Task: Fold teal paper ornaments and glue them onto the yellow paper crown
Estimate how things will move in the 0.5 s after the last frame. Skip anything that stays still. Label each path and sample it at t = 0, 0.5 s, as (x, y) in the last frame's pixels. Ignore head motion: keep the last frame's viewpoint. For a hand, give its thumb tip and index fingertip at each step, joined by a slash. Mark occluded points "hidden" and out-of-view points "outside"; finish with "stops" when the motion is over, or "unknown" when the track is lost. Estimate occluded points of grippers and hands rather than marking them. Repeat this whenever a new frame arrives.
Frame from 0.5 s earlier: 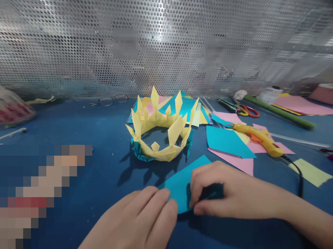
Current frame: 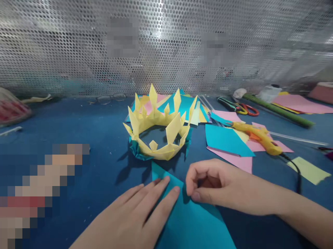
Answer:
teal paper sheet: (187, 218) (180, 221)
left hand: (153, 212)/(176, 190) (164, 211)/(166, 182)
right hand: (189, 198)/(192, 198) (191, 208)/(186, 210)

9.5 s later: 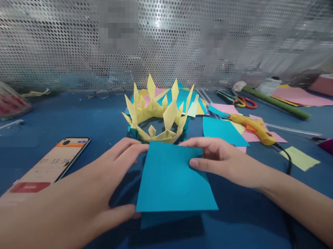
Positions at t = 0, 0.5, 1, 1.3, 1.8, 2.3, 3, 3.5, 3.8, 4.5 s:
teal paper sheet: (174, 181) (173, 208) (175, 197) (176, 199) (173, 200) (172, 201) (163, 198) (161, 190) (163, 191) (166, 198)
teal paper offcut: hidden hidden hidden hidden hidden hidden (202, 200) (202, 199) (205, 201) (214, 202)
right hand: (187, 164)/(174, 151) (183, 173)/(181, 166) (186, 164)/(180, 166) (190, 166)/(185, 167) (191, 171)/(188, 174) (193, 170)/(190, 174) (193, 186)/(189, 178) (198, 180)/(192, 178) (200, 181)/(197, 179) (203, 180)/(204, 178)

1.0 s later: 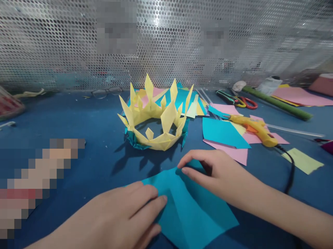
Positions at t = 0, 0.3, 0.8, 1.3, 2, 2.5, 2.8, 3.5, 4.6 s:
teal paper sheet: (174, 206) (175, 206) (172, 208) (171, 208) (162, 206) (160, 196) (161, 197) (165, 205) (162, 206)
teal paper offcut: hidden hidden hidden hidden (202, 209) (203, 207) (206, 209) (215, 210) (220, 126)
left hand: (159, 218)/(166, 205) (155, 201)/(165, 182) (154, 200)/(169, 181) (138, 212)/(168, 188) (178, 230)/(167, 189) (164, 230)/(171, 194) (152, 218)/(180, 210) (167, 247)/(196, 235) (154, 215)/(171, 168)
right hand: (186, 169)/(180, 171) (190, 170)/(185, 171) (191, 176)/(188, 179) (193, 175)/(190, 179) (193, 192)/(189, 184) (198, 186)/(192, 184) (200, 187)/(197, 184) (204, 185)/(205, 183) (233, 129)/(230, 123)

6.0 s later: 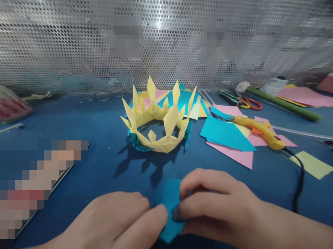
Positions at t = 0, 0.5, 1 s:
teal paper sheet: (172, 209) (177, 212) (177, 197)
right hand: (180, 227)/(174, 218) (207, 218)/(208, 221) (190, 203)/(186, 205)

